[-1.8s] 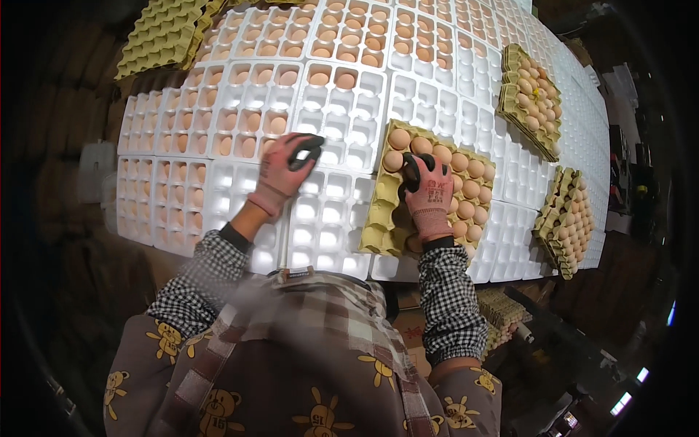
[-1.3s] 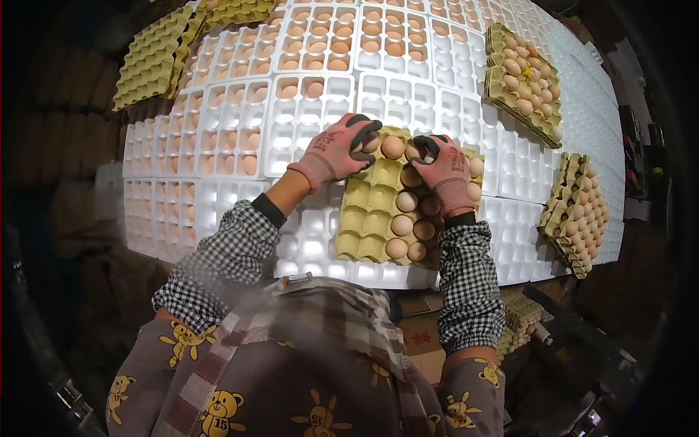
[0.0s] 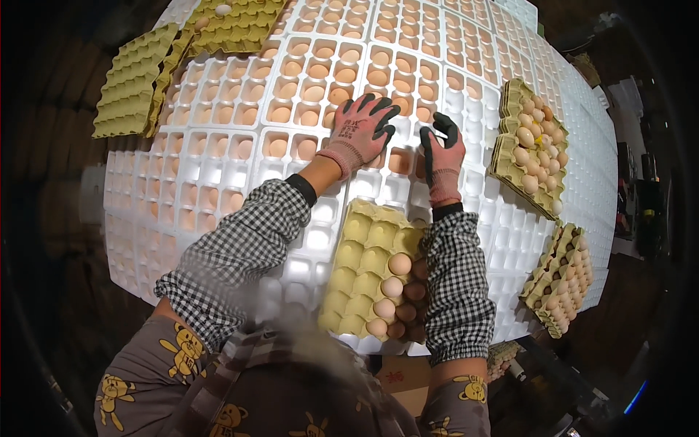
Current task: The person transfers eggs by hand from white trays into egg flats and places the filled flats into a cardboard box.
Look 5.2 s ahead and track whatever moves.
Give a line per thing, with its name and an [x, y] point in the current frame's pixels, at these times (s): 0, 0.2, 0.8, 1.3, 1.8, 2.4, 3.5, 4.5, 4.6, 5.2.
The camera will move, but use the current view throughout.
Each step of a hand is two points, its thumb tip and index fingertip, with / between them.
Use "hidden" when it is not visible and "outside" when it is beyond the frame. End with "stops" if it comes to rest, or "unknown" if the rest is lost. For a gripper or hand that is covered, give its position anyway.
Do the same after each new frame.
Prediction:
handful of eggs: [435, 137] [411, 138] hidden hidden hidden hidden hidden hidden hidden hidden
handful of eggs: hidden hidden [400, 243] [441, 255] [425, 129] [440, 103] hidden hidden hidden hidden
handful of eggs: hidden hidden [461, 281] [491, 277] [471, 184] [472, 138] hidden hidden hidden hidden
handful of eggs: hidden hidden hidden hidden [403, 286] hidden [414, 271] [267, 238] [225, 196] [203, 157]
handful of eggs: hidden hidden hidden hidden hidden hidden [435, 305] [371, 295] [320, 257] [317, 167]
left hand: [388, 135]/[392, 111] [376, 138]/[380, 111] [407, 250]/[412, 231] [438, 263]/[446, 249] [426, 154]/[422, 123] [444, 115]/[455, 95] [413, 292]/[419, 269] [257, 244]/[265, 230] [223, 202]/[226, 192] [215, 173]/[214, 145]
right hand: [418, 137]/[430, 119] [391, 142]/[399, 118] [465, 282]/[463, 269] [496, 273]/[491, 259] [464, 193]/[478, 174] [458, 132]/[473, 116] [425, 308]/[432, 290] [380, 299]/[375, 270] [328, 264]/[330, 237] [314, 175]/[322, 145]

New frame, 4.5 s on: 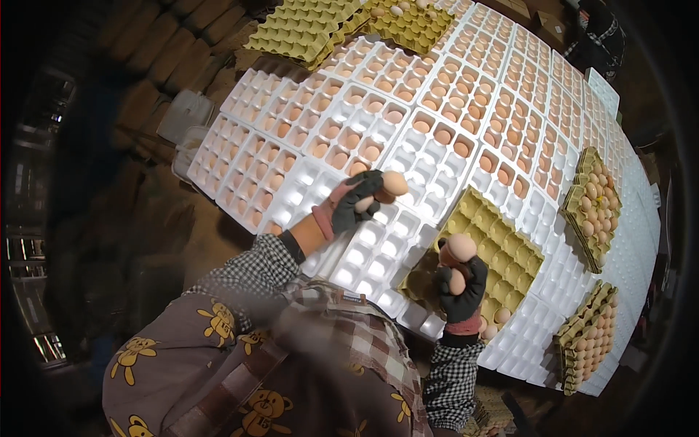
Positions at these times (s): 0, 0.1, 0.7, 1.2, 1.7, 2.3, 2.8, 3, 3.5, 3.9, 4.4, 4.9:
yellow egg flat: [481, 262] [481, 262] [481, 262] [481, 262] [481, 262] [481, 262] [481, 262] [481, 262] [481, 262] [481, 262] [320, 32] [267, 28]
handful of eggs: [384, 188] [355, 145] [341, 111] hidden hidden hidden hidden hidden hidden hidden hidden hidden
handful of eggs: [459, 260] [428, 214] [436, 154] [422, 151] [422, 151] hidden hidden hidden hidden hidden hidden hidden
handful of eggs: hidden hidden hidden hidden [448, 291] [492, 299] [479, 246] [409, 162] [379, 183] [415, 169] hidden hidden
handful of eggs: hidden hidden hidden [481, 304] [492, 340] [485, 324] [499, 327] [456, 220] [417, 193] [406, 190] hidden hidden
left hand: [378, 187]/[384, 182] [355, 147]/[356, 143] [348, 127]/[355, 106] [340, 138]/[348, 121] [443, 301]/[457, 282] [487, 305]/[492, 298] [475, 263]/[478, 235] [411, 182]/[409, 156] [387, 199]/[395, 180] [414, 251]/[414, 226] [275, 90]/[276, 86] [278, 58]/[287, 57]
right hand: [463, 268]/[464, 244] [431, 224]/[437, 205] [429, 161]/[442, 141] [433, 263]/[465, 240] [495, 333]/[493, 317] [475, 332]/[493, 312] [496, 328]/[502, 309] [446, 231]/[468, 209] [407, 206]/[415, 181] [506, 291]/[528, 288] [504, 285]/[505, 269] [401, 310]/[410, 289]

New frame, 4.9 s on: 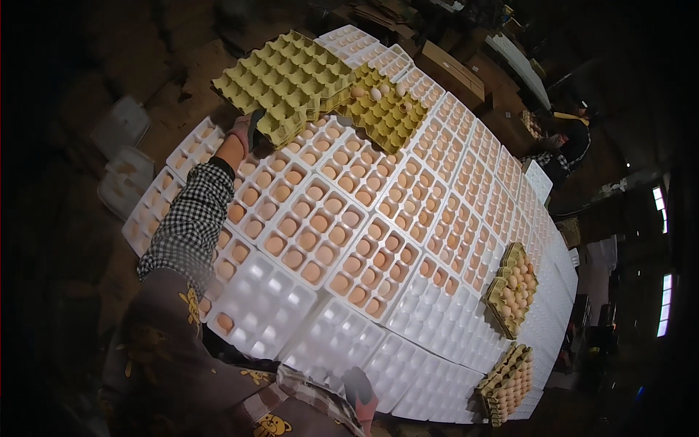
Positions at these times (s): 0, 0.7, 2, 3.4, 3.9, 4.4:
yellow egg flat: [286, 83] [333, 133] stops
yellow egg flat: [509, 385] [509, 385] [509, 385] [450, 371] [469, 371] [475, 380]
yellow egg flat: [496, 381] [496, 381] hidden hidden hidden [447, 378]
yellow flat of cracked eggs: [513, 288] [513, 288] [513, 288] [522, 312] [547, 359] [547, 359]
left hand: [279, 115]/[287, 115] [279, 125]/[287, 130] [468, 359]/[469, 355] [499, 290]/[501, 290] [488, 352]/[485, 358] unknown
right hand: [362, 394]/[369, 377] [341, 392]/[354, 380] [516, 428]/[528, 409] [475, 394]/[473, 389] [485, 393]/[482, 386] [484, 405]/[483, 395]

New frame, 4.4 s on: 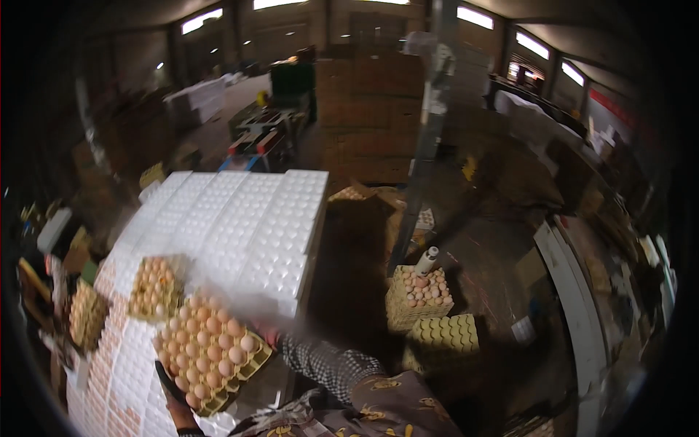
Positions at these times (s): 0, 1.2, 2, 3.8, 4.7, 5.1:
yellow egg flat: [210, 350] [202, 371] stops
handful of eggs: hidden [180, 434] outside [140, 435] hidden hidden
handful of eggs: hidden [196, 389] [172, 393] hidden hidden hidden
handful of eggs: hidden hidden hidden [152, 361] [152, 431] outside
handful of eggs: hidden hidden hidden [154, 324] [145, 403] [155, 395]
right hand: [234, 316]/[230, 317] [202, 400]/[184, 387] [176, 401]/[168, 388] [164, 322]/[159, 319] [154, 407]/[143, 394] [165, 402]/[154, 387]

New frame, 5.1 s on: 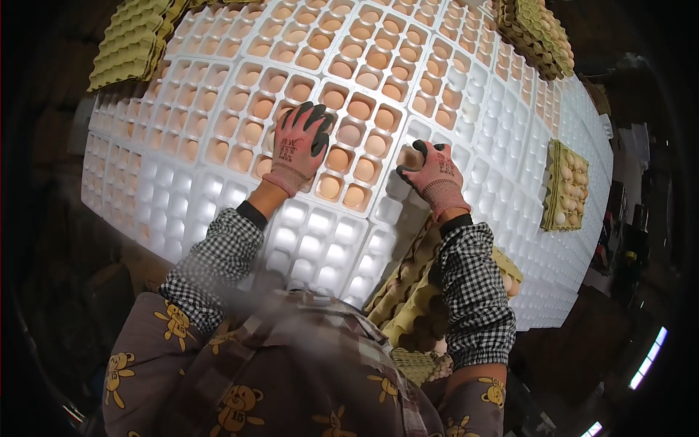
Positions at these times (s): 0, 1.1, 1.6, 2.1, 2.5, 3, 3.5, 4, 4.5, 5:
handful of eggs: [413, 158] [443, 182] [443, 182] [443, 182] hidden hidden hidden hidden hidden hidden
handful of eggs: hidden [436, 339] [438, 317] [455, 284] [476, 172] [445, 137] hidden hidden hidden hidden
handful of eggs: hidden [443, 338] [456, 321] [464, 298] [500, 186] [487, 159] [489, 177] [489, 177] hidden hidden
handful of eggs: hidden hidden hidden hidden hidden hidden [466, 283] [455, 322] [476, 306] [305, 202]
handful of eggs: hidden hidden hidden hidden hidden hidden [466, 345] [471, 361] [479, 335] [385, 365]
left hand: [324, 140]/[325, 114] [407, 318]/[426, 298] [424, 327]/[441, 310] [441, 306]/[457, 288] [470, 182]/[475, 159] [452, 135]/[458, 113] [452, 293]/[474, 277] [435, 346]/[451, 331] [459, 332]/[468, 319] [314, 230]/[308, 204]
right hand: [402, 172]/[421, 146] [444, 355]/[459, 340] [454, 334]/[466, 316] [461, 316]/[475, 296] [494, 195]/[508, 182] [492, 143]/[491, 133] [484, 292]/[492, 267] [468, 357]/[476, 341] [468, 333]/[482, 318] [389, 365]/[397, 333]

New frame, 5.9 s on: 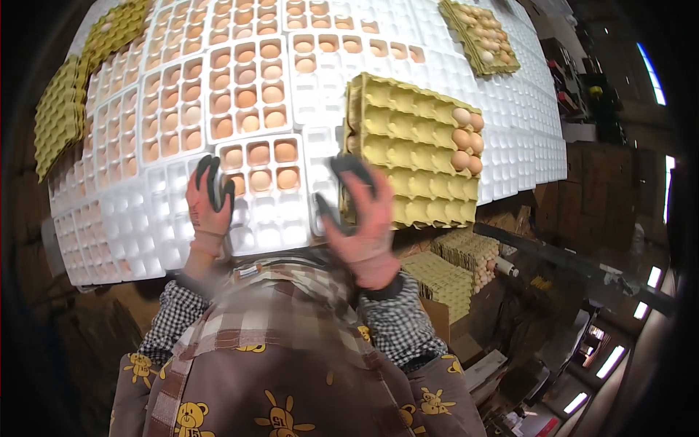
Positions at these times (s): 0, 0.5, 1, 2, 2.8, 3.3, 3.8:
yellow egg flat: [418, 153] [418, 153] [418, 153] [418, 153] [418, 153] [418, 153] [387, 77]
handful of eggs: [467, 125] [493, 135] [479, 127] [308, 170] [250, 220] hidden hidden
handful of eggs: [467, 160] [477, 173] [493, 179] [394, 276] [297, 230] hidden hidden
left hand: [232, 188]/[219, 162] [480, 139]/[483, 125] [467, 135]/[477, 115] [315, 185]/[319, 156] [262, 241]/[261, 214] [292, 234]/[282, 199] [283, 109]/[268, 93]
right hand: [352, 193]/[372, 157] [456, 190]/[462, 167] [484, 184]/[486, 165] [402, 274]/[377, 246] [294, 238]/[300, 212] [376, 272]/[380, 242] [500, 156]/[506, 141]

